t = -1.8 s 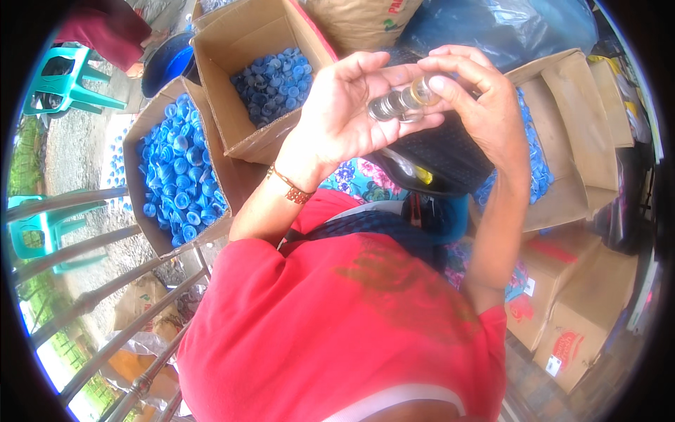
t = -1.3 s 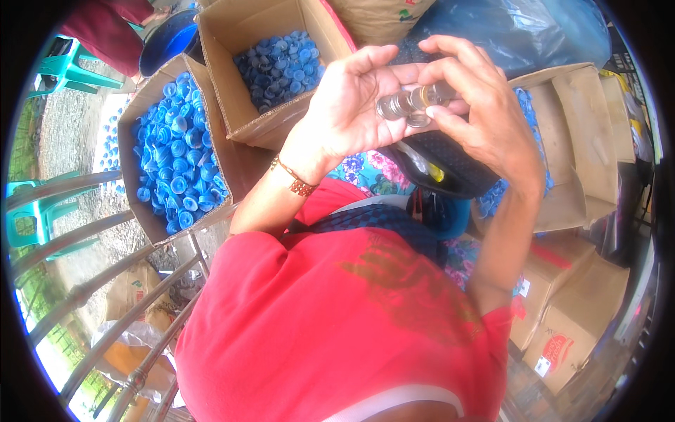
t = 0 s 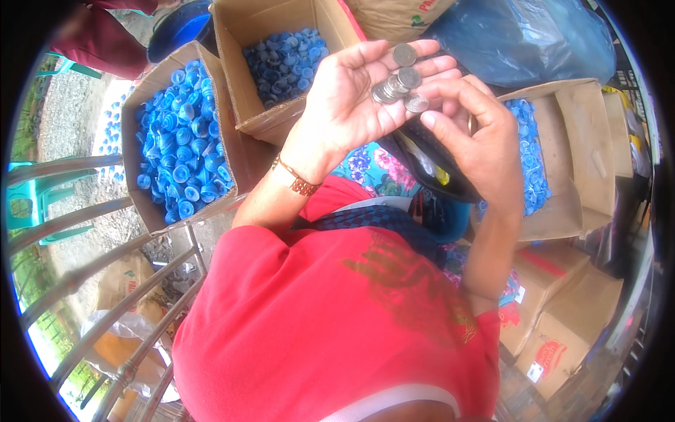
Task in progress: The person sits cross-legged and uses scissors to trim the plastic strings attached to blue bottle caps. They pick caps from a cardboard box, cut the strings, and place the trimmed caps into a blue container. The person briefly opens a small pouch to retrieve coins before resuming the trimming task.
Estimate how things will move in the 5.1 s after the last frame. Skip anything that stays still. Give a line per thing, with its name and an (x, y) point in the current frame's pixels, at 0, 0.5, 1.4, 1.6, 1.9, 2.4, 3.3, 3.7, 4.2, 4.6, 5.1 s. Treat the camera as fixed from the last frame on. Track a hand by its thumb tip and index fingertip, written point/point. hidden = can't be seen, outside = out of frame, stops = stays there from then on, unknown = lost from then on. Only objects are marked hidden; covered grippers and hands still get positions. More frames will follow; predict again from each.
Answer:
handful of silver coins: (398, 84) (403, 91) (392, 99) (394, 95) (395, 96) (396, 101) (406, 85) (400, 76) (385, 77) (370, 72) (359, 89)
gold-colored coin: (471, 123) (465, 111) (470, 85) (473, 85) hidden hidden hidden hidden hidden hidden hidden
left hand: (385, 41)/(436, 50) (379, 39)/(449, 53) (407, 53)/(430, 56) (391, 50)/(432, 58) (378, 41)/(439, 54) (362, 29)/(442, 46) (351, 31)/(430, 38) (337, 31)/(413, 32) (315, 21)/(398, 7) (303, 22)/(387, 4) (346, 45)/(373, 47)
right hand: (426, 114)/(429, 101) (429, 97)/(435, 79) (424, 72)/(433, 71) (431, 68)/(435, 64) (431, 83)/(428, 61) (416, 109)/(409, 82) (447, 66)/(449, 56) (404, 108)/(396, 86) (416, 110)/(391, 83) (463, 100)/(459, 75) (382, 63)/(382, 30)

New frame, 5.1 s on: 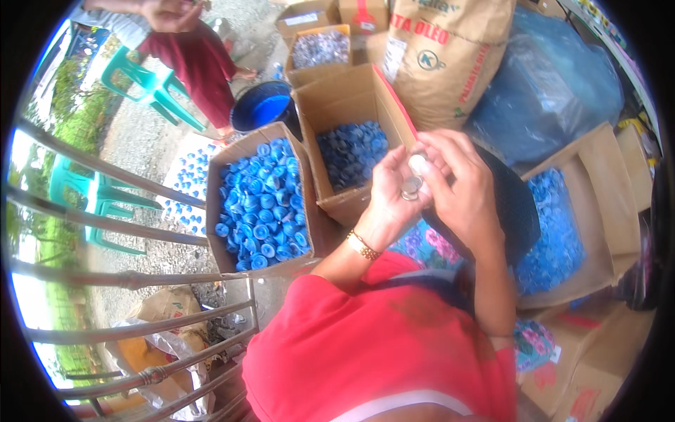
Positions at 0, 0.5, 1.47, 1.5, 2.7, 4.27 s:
left hand: (403, 144)/(422, 146) (290, 73)/(300, 85) (203, 6)/(196, 7) (201, 7)/(195, 7) (410, 197)/(420, 189) (503, 162)/(500, 156)
right hand: (428, 162)/(426, 138) (493, 176)/(490, 161) (551, 192)/(546, 181) (554, 193)/(549, 183) (420, 210)/(425, 205) (652, 232)/(649, 218)

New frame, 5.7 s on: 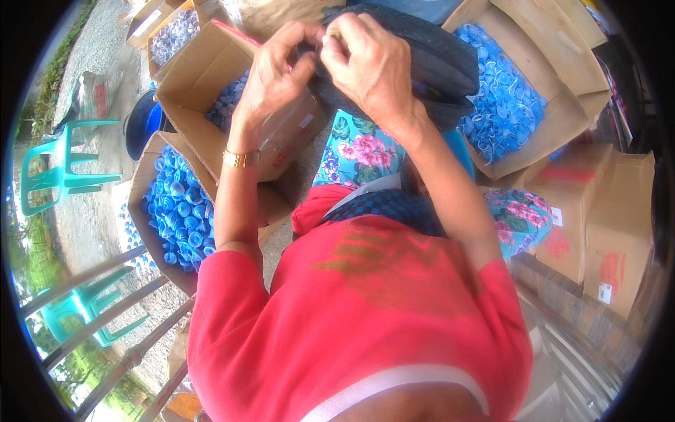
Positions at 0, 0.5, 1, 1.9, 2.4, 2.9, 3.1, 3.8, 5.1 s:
black zippered pouch: (411, 65) (379, 58) (364, 50) hidden hidden hidden hidden hidden hidden
left hand: (311, 49)/(319, 33) (298, 26)/(295, 17) (268, 40)/(269, 33) outside outside (486, 84)/(497, 76) (483, 87)/(492, 80) (429, 50)/(440, 51) (461, 68)/(460, 76)
right hand: (329, 43)/(333, 39) (451, 61)/(449, 59) (391, 113)/(442, 57) unknown

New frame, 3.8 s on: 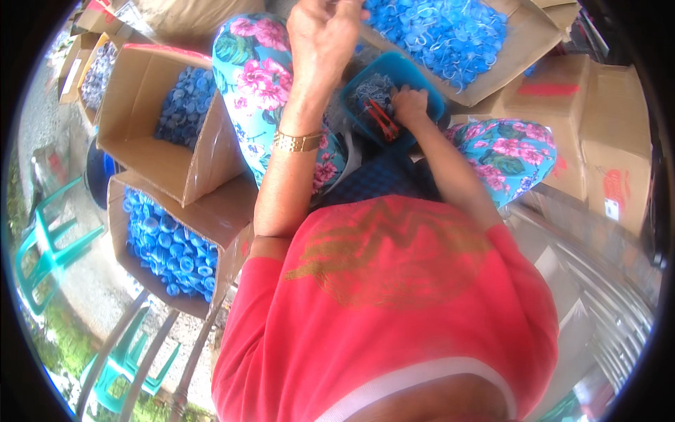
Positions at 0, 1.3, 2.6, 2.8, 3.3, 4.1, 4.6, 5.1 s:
blue-handled scissors: hidden (413, 123) (436, 140) (446, 131) (429, 142) (442, 140) (436, 135) (435, 127)
blue bottle cap: hidden (395, 11) (419, 84) (416, 113) (415, 78) (417, 71) (415, 69) hidden
left hand: outside (401, 5)/(403, 14) (442, 72)/(442, 90) (437, 100)/(437, 114) (414, 64)/(428, 69) (404, 52)/(420, 68) (410, 46)/(417, 60) (145, 15)/(122, 10)
right hand: (398, 106)/(397, 96) (404, 132)/(414, 118) (415, 154)/(427, 128) (425, 143)/(436, 114) (414, 150)/(431, 130) (420, 140)/(437, 126) (417, 139)/(434, 119) (416, 131)/(432, 111)

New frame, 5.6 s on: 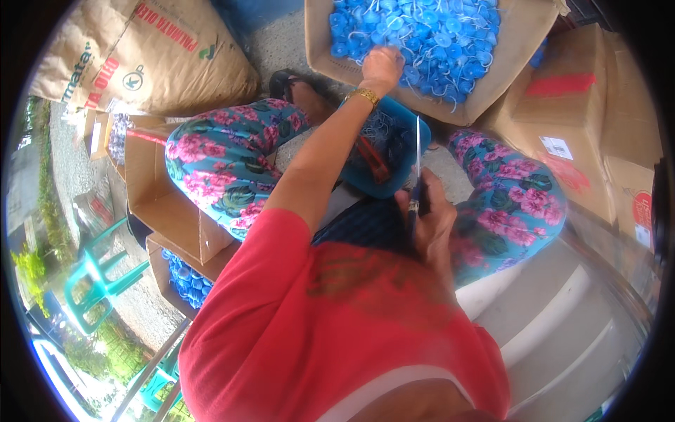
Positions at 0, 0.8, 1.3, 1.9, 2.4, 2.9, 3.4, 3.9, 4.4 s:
blue-handled scissors: (417, 181) (422, 180) (419, 195) (433, 199) (443, 181) (436, 181) (421, 178) (425, 192) (426, 205)
blue bottle cap: hidden (385, 83) (379, 135) (362, 173) hidden hidden hidden hidden hidden
blue bottle cap: hidden hidden hidden hidden hidden hidden (372, 46) (401, 120) (399, 141)
left hand: (399, 62)/(397, 59) (400, 50)/(401, 53) (431, 111)/(434, 116) (404, 156)/(398, 159) (114, 152)/(111, 157) (353, 35)/(345, 34) (379, 28)/(385, 33) (435, 101)/(442, 124) (430, 118)/(435, 145)
right hand: (396, 193)/(419, 168) (399, 192)/(418, 166) (394, 216)/(409, 179) (408, 212)/(417, 182) (425, 185)/(430, 163) (411, 189)/(424, 164) (398, 188)/(412, 164) (399, 208)/(419, 172) (404, 227)/(411, 185)

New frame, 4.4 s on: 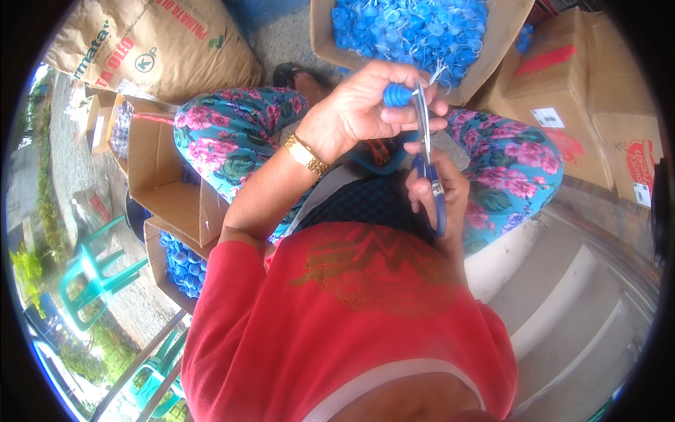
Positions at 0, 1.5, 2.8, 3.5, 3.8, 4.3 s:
blue-handled scissors: (427, 160) (448, 135) (432, 166) (431, 168) (427, 170) (461, 169)
left hand: (423, 74)/(429, 98) (365, 45)/(364, 41) (438, 70)/(440, 90) (432, 67)/(428, 90) (431, 75)/(427, 97) (385, 118)/(373, 121)
right hand: (408, 181)/(411, 144) (445, 139)/(431, 124) (407, 181)/(423, 147) (403, 190)/(417, 151) (398, 189)/(414, 152) (443, 174)/(447, 149)

